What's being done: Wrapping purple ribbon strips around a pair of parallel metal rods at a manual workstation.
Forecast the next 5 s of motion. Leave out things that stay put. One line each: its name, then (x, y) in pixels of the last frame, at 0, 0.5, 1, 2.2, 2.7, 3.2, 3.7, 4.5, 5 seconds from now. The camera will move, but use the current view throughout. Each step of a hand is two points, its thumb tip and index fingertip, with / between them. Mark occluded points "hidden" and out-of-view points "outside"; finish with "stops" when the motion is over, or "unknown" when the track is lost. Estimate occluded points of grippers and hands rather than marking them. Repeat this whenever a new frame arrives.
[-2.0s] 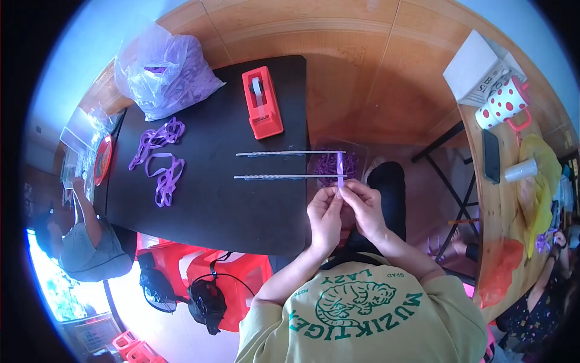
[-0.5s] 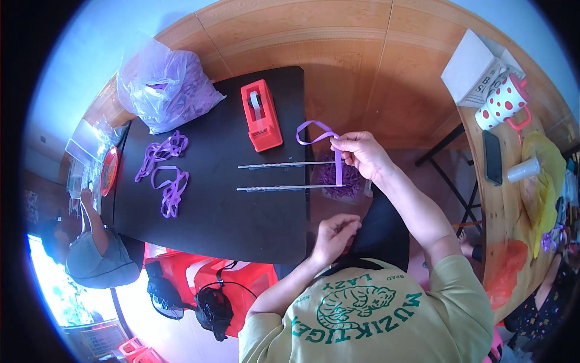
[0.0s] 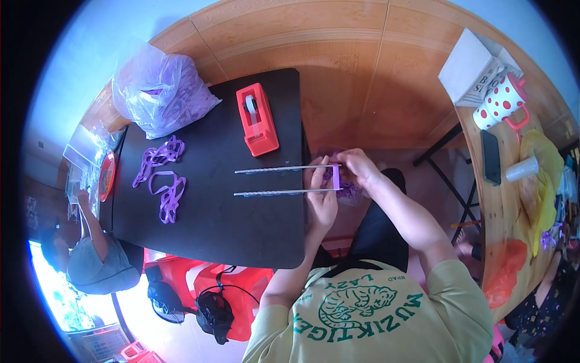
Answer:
purple ribbon loop: (336, 176) (334, 178) (338, 187) (337, 162) (337, 168) (337, 176) (338, 175) (340, 178) (340, 186)
left hand: (332, 178)/(327, 161) (335, 183)/(339, 179) (340, 213)/(346, 212) (335, 210)/(342, 208) (334, 172)/(324, 155) (337, 170)/(338, 161) (337, 186)/(338, 176) (340, 190)/(341, 183) (341, 193)/(344, 186)
right hand: (334, 155)/(333, 161) (341, 191)/(341, 195) (349, 205)/(344, 195) (331, 152)/(334, 157) (331, 147)/(337, 149) (336, 159)/(332, 159) (357, 149)/(355, 148) (279, 130)/(279, 132) (255, 117)/(255, 118)

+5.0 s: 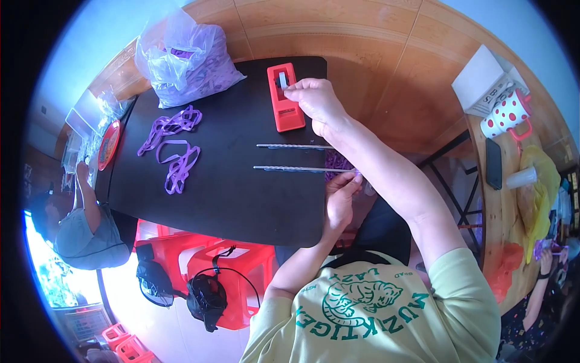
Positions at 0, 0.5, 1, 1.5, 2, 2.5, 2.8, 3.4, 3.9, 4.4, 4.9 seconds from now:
purple ribbon loop: (357, 172) (359, 158) (359, 159) (358, 161) (359, 163) stops
piece of clear tape: hidden (292, 124) (304, 130) (361, 160) (362, 161) (361, 161) (361, 162) stops
left hand: (357, 179)/(360, 173) (353, 183)/(356, 171) (360, 179)/(361, 174) (356, 180)/(355, 177) (353, 181)/(355, 178) (339, 168)/(352, 175) (343, 162)/(354, 167) (347, 159)/(353, 164) (348, 163)/(351, 168) (352, 175)/(357, 174) (353, 171)/(357, 168)
right hand: (287, 94)/(286, 94) (292, 127)/(294, 131) (306, 124)/(311, 128) (365, 160)/(370, 165) (368, 160)/(373, 167) (364, 161)/(369, 167) (364, 161)/(368, 168) (363, 163)/(368, 169) (362, 169)/(357, 169) (354, 168)/(345, 167) (345, 155)/(334, 153)

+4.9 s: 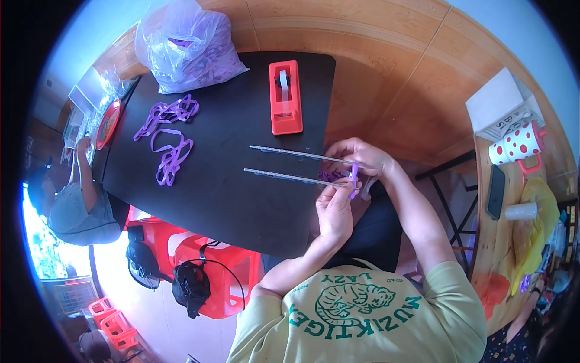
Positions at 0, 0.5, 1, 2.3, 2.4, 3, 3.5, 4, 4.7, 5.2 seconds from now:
left hand: (347, 184)/(350, 181) (349, 182)/(353, 181) (351, 182)/(353, 180) (348, 183)/(350, 180) (347, 183)/(350, 181) (345, 184)/(347, 182) (344, 184)/(348, 184) (345, 184)/(349, 188) (377, 260)/(381, 252) (162, 172)/(161, 169)
right hand: (340, 165)/(329, 162) (350, 167)/(342, 170) (351, 172)/(349, 173) (349, 173)/(353, 174) (351, 174)/(355, 175) (364, 174)/(362, 173) (358, 172)/(350, 176) (329, 171)/(323, 173) (354, 171)/(357, 150) (371, 169)/(375, 159)

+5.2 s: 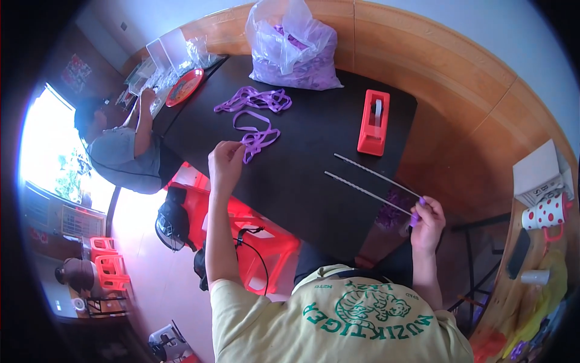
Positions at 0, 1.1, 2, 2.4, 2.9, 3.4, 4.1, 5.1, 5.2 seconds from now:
purple ribbon loop: hidden hidden (335, 117) (352, 131) (446, 253) (431, 257) (481, 271) (433, 228) (426, 229)
tangled bunch of purple ribbons: (255, 100) (286, 111) (329, 124) (336, 144) (324, 135) (324, 135) (324, 135) (306, 128) (320, 126)
small bunch of purple ribbons: (256, 138) (310, 168) (308, 175) stops
left hand: (244, 147)/(242, 144) (311, 141)/(309, 129) (330, 110)/(333, 106) (349, 126)/(343, 127) (384, 290)/(410, 258) (390, 254)/(402, 240) (396, 269)/(419, 254) (276, 133)/(284, 117) (320, 159)/(331, 141)
right hand: (425, 205)/(431, 197) (447, 226)/(449, 219) (449, 220)/(448, 214) (391, 178)/(395, 154) (511, 262)/(510, 258) (453, 269)/(451, 266) (553, 279)/(555, 278) (451, 238)/(447, 230) (445, 237)/(439, 230)

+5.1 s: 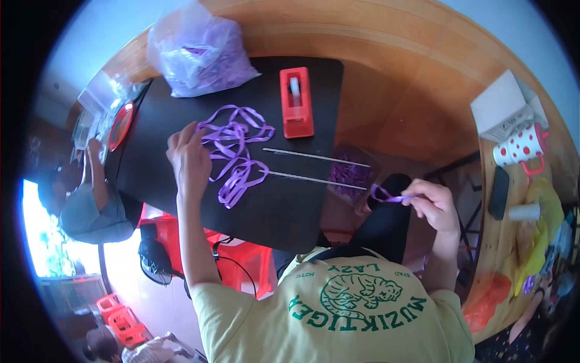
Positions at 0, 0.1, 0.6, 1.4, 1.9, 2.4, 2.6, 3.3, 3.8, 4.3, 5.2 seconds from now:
purple ribbon loop: (390, 196) (383, 199) (384, 207) (361, 174) (359, 179) (361, 179) (360, 178) (360, 183) (360, 181) (362, 182) (368, 144)
left hand: (200, 150)/(203, 131) (238, 166)/(242, 146) (379, 214)/(383, 211) (361, 182)/(363, 182) (355, 188)/(362, 187) (354, 199)/(361, 196) (355, 204)/(360, 199) (358, 199)/(362, 196) (353, 195)/(360, 198) (358, 201)/(362, 207) (377, 98)/(383, 107)
right hand: (414, 201)/(406, 195) (406, 202)/(398, 196) (390, 207)/(381, 205) (361, 166)/(359, 164) (360, 204)/(353, 199) (357, 194)/(354, 192) (356, 192)/(354, 192) (357, 209)/(353, 213) (353, 216)/(353, 217) (364, 204)/(366, 193) (359, 156)/(363, 164)

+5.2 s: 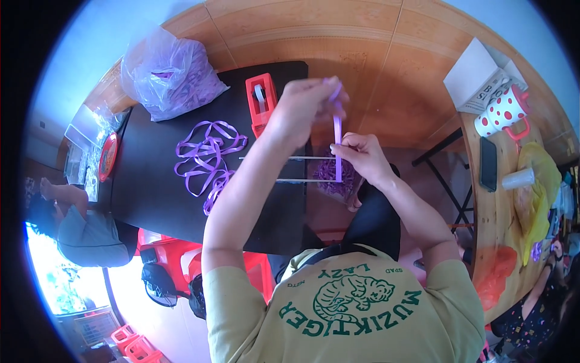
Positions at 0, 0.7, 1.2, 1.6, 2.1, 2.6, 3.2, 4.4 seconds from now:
purple ribbon loop: (338, 136) (339, 161) (340, 163) (339, 169) (341, 171) (340, 181) (340, 179) (341, 156)
left hand: (337, 88)/(346, 97) (341, 207)/(343, 202) (331, 172)/(327, 159) (337, 162)/(337, 148) (337, 183)/(340, 177) (340, 206)/(347, 211) (338, 206)/(347, 215) (341, 182)/(345, 172)
right hand: (334, 150)/(339, 157) (340, 145)/(337, 151) (342, 143)/(338, 148) (338, 153)/(334, 155) (348, 174)/(345, 178) (345, 204)/(341, 190) (340, 199)/(341, 188) (343, 142)/(337, 148)

